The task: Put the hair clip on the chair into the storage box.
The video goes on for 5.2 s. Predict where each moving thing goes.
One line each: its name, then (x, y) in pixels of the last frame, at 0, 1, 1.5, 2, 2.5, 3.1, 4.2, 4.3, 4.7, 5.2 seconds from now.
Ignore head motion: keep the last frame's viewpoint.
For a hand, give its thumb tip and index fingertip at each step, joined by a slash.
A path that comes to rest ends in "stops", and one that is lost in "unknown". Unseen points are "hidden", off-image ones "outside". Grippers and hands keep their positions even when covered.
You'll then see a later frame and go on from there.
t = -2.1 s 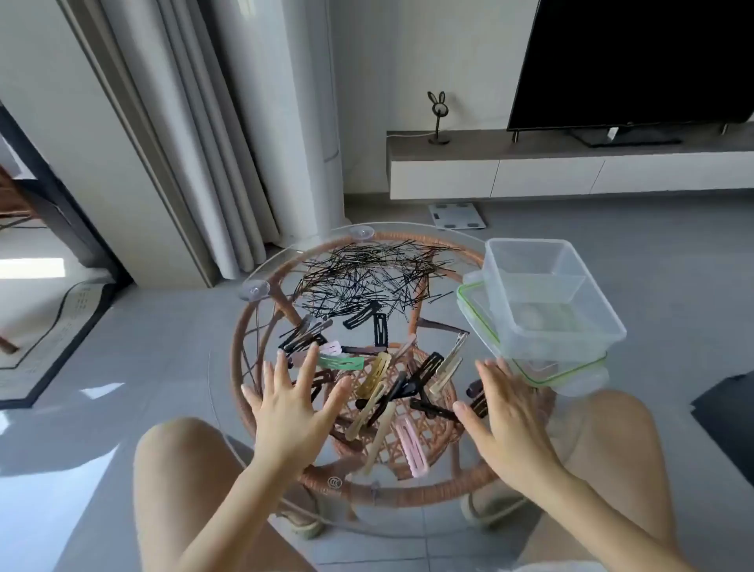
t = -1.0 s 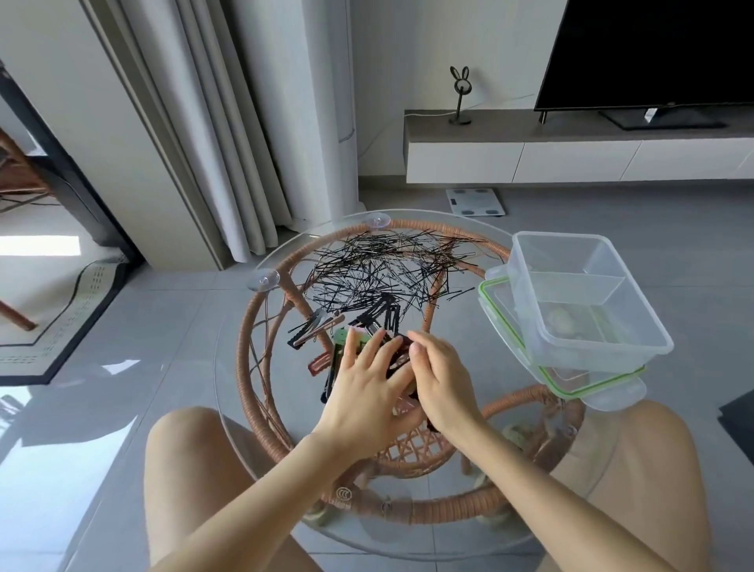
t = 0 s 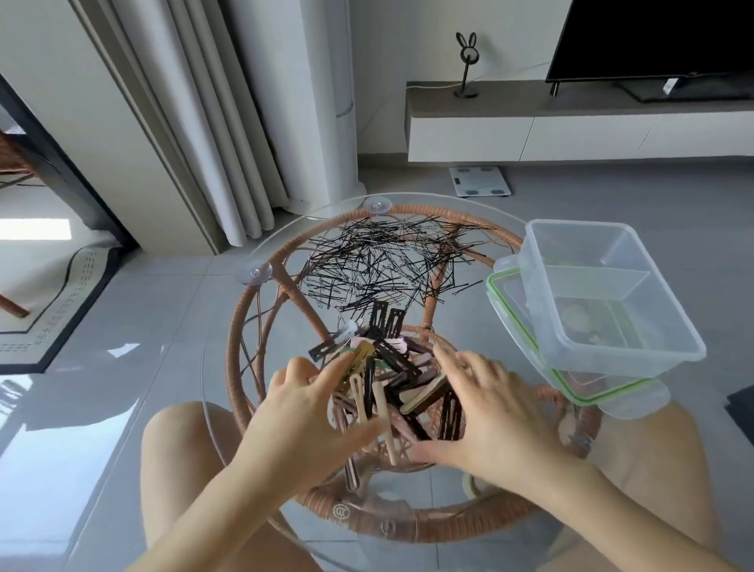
pile of assorted hair clips: (386, 377) (399, 362) stops
bunch of beige and brown hair clips: hidden (341, 374) (467, 298) (615, 274) (588, 332) (599, 328) hidden hidden hidden hidden
bunch of brown, cream and black hair clips: hidden (428, 377) (611, 287) (612, 314) (602, 322) (602, 322) (602, 322) (602, 322) hidden hidden
bunch of black and cream hair clips: hidden hidden hidden hidden hidden hidden (371, 343) (379, 326) (509, 260) (593, 317)
bunch of pink and dark hair clips: hidden hidden hidden hidden hidden (419, 414) (426, 357) (435, 344) (590, 283) (627, 327)
left hand: (388, 424)/(356, 342) (339, 386)/(339, 375) (452, 314)/(462, 299) (598, 271)/(602, 270) (607, 315)/(608, 311) (384, 490)/(385, 376) (372, 356)/(369, 346) (379, 339)/(377, 332) (499, 276)/(505, 268) (601, 313)/(615, 290)
right hand: (405, 450)/(435, 336) (481, 386)/(454, 362) (636, 309)/(624, 293) (635, 313)/(614, 311) (682, 296)/(656, 286) (475, 503)/(467, 372) (422, 351)/(427, 349) (434, 336)/(440, 334) (603, 281)/(612, 278) (631, 331)/(628, 318)

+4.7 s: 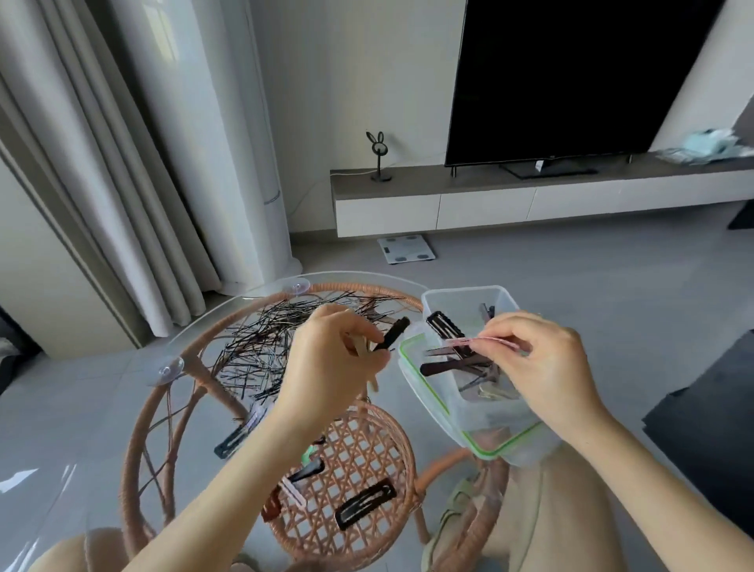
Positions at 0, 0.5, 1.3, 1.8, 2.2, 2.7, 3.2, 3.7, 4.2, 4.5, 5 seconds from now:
pile of assorted hair clips: (289, 469) (289, 469) (289, 469) (260, 450) (252, 472) (264, 495) (264, 495) (264, 495) (279, 450) (284, 446) (299, 429)
bunch of black and cream hair clips: (389, 336) (483, 373) (485, 385) (485, 385) (485, 385) (485, 385) hidden hidden hidden hidden hidden
bunch of pink and dark hair clips: (459, 347) (510, 378) (511, 390) (511, 390) (511, 390) (511, 390) hidden hidden hidden hidden hidden
bunch of reddish-brown hair clips: hidden hidden (271, 484) (259, 477) (260, 493) (260, 482) (358, 374) (474, 369) stops
bunch of yellow and black hair clips: hidden hidden hidden (299, 455) (317, 483) (335, 468) (489, 354) (507, 374) stops
bunch of green and dark hair clips: hidden hidden hidden hidden hidden hidden hidden (247, 469) (261, 474) (277, 465) (275, 465)
bunch of pink and black hair clips: hidden hidden hidden hidden hidden hidden hidden hidden (312, 458) (316, 425) (346, 417)
left hand: (386, 350)/(384, 344) (489, 368)/(497, 345) (280, 518)/(258, 412) (271, 484)/(274, 435) (264, 521)/(266, 484) (230, 545)/(239, 524) (338, 389)/(331, 396) (465, 344)/(440, 336) (280, 496)/(264, 411) (290, 466)/(290, 430) (267, 455)/(275, 452)
right hand: (472, 343)/(477, 340) (515, 381)/(511, 370) (350, 508)/(339, 422) (315, 442)/(284, 431) (333, 498)/(327, 479) (354, 470)/(357, 469) (511, 379)/(516, 380) (527, 342)/(522, 343) (302, 492)/(290, 394) (301, 461)/(297, 421) (355, 450)/(340, 449)

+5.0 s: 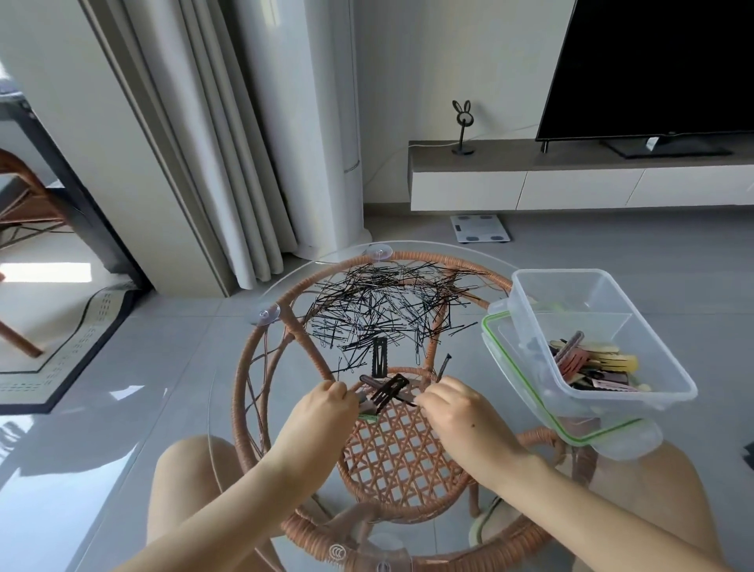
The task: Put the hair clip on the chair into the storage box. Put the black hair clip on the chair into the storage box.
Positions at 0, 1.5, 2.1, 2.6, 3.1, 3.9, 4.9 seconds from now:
bunch of green and dark hair clips: (363, 410) (579, 382) (579, 382) (579, 382) hidden hidden hidden
bunch of pink and black hair clips: (429, 380) (582, 354) (582, 354) (582, 354) hidden hidden hidden
black snap hair clips: (386, 389) (386, 389) (380, 362) (394, 371) (494, 311) (583, 354) hidden
long dark brown hair clip: hidden (382, 385) (382, 385) (390, 406) (398, 429) (540, 353) hidden
left hand: (354, 401)/(359, 400) (374, 334)/(382, 328) (352, 354)/(367, 339) (346, 354)/(359, 343) (405, 401)/(392, 399) (497, 343)/(504, 349) (319, 284)/(314, 270)
right hand: (435, 412)/(421, 408) (448, 412)/(440, 363) (388, 405)/(392, 392) (407, 375)/(393, 361) (509, 313)/(505, 299) (631, 329)/(611, 317) (448, 258)/(474, 253)

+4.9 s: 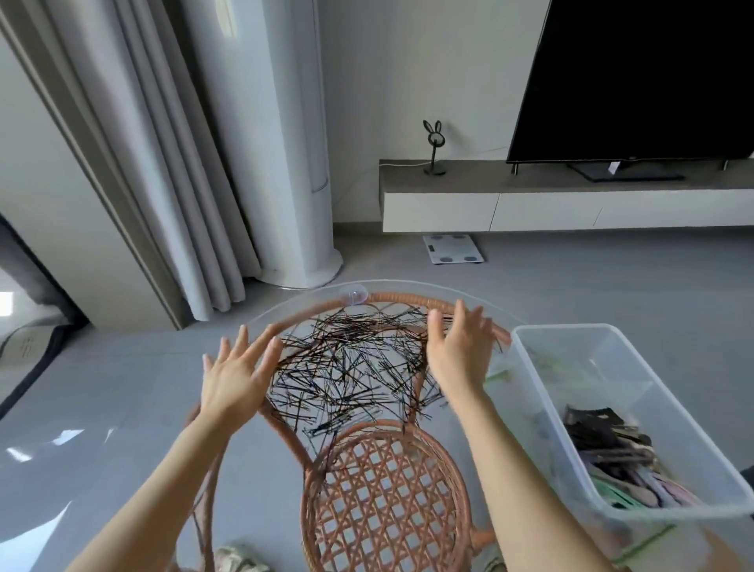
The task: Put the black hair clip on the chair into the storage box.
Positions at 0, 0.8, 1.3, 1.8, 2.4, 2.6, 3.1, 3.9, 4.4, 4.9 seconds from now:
pile of black bobby pins: (351, 366) (357, 428) (366, 480) (360, 483) (361, 478) (357, 491) (357, 474) (351, 454) (351, 450) (367, 468)
bunch of black bobby pins: hidden hidden hidden hidden hidden hidden hidden hidden (389, 469) (485, 363)
bunch of black bobby pins: hidden hidden hidden hidden hidden hidden hidden hidden (313, 481) (307, 417)
left hand: (279, 345)/(274, 322) (348, 371)/(353, 348) (344, 310)/(344, 302) (341, 395)/(361, 388) (332, 435)/(328, 405) (315, 441)/(306, 400) outside/(347, 419) (331, 513)/(325, 429) (312, 474)/(312, 477) (290, 423)/(284, 445)
right hand: (435, 308)/(462, 298) (354, 367)/(350, 348) (369, 315)/(371, 298) (368, 407)/(358, 376) (369, 443)/(359, 408) (395, 462)/(393, 416) (355, 571)/(375, 417) (385, 498)/(383, 449) (404, 450)/(393, 454) (505, 363)/(495, 351)

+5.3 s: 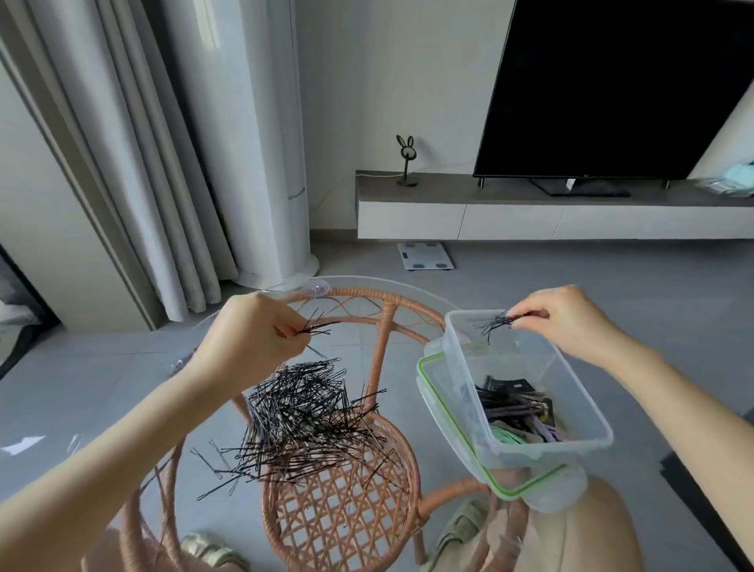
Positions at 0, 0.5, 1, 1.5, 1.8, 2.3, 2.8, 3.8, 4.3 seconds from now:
pile of black bobby pins: (304, 425) (304, 425) (304, 425) (304, 425) (315, 418) (311, 399) (313, 404) (309, 410) (309, 410)
bunch of black bobby pins: (500, 322) (483, 349) (483, 349) (483, 349) (483, 349) (483, 349) (483, 349) (483, 349) hidden
bunch of black bobby pins: (312, 328) (505, 292) (494, 351) hidden hidden hidden hidden hidden hidden
bunch of black bobby pins: hidden hidden hidden hidden hidden (335, 408) (334, 389) (442, 284) (478, 342)
bunch of black bobby pins: hidden hidden hidden hidden hidden (288, 412) (291, 392) (313, 319) (374, 301)
left hand: (302, 335)/(309, 342) (487, 293)/(481, 306) (499, 344)/(495, 338) (394, 297)/(394, 299) (293, 438)/(285, 370) (301, 420)/(298, 383) (290, 388)/(293, 383) (292, 326)/(295, 321) (356, 306)/(359, 300)
right hand: (515, 324)/(507, 319) (521, 326)/(513, 324) (530, 328)/(518, 329) (461, 340)/(452, 319) (325, 486)/(373, 373) (329, 417)/(328, 389) (341, 393)/(338, 381) (458, 294)/(457, 284) (485, 341)/(477, 334)

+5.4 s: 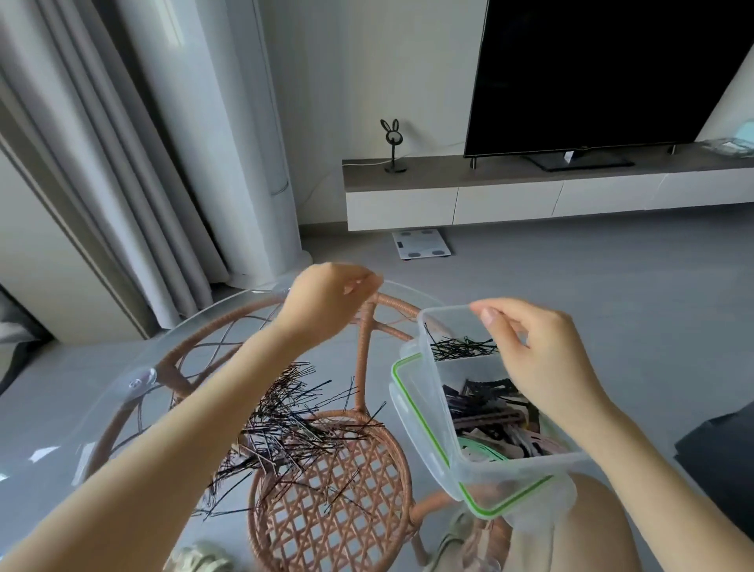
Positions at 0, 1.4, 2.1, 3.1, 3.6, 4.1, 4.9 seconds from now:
pile of black bobby pins: (289, 430) (286, 450) (292, 446) (300, 446) stops
bunch of black bobby pins: hidden hidden hidden (277, 400) (427, 315) (457, 347) (463, 349)
bunch of black bobby pins: hidden hidden hidden (208, 420) (256, 357) (451, 271) (454, 349)
left hand: (377, 275)/(378, 284) (252, 383)/(279, 382) (259, 520)/(242, 410) (201, 423)/(205, 433) (245, 361)/(249, 367) (427, 275)/(421, 289) (440, 308)/(456, 309)
right hand: (486, 311)/(469, 306) (278, 391)/(270, 375) (285, 490)/(297, 394) (320, 400)/(310, 388) (455, 319)/(446, 311) (463, 339)/(453, 336) (506, 308)/(493, 306)

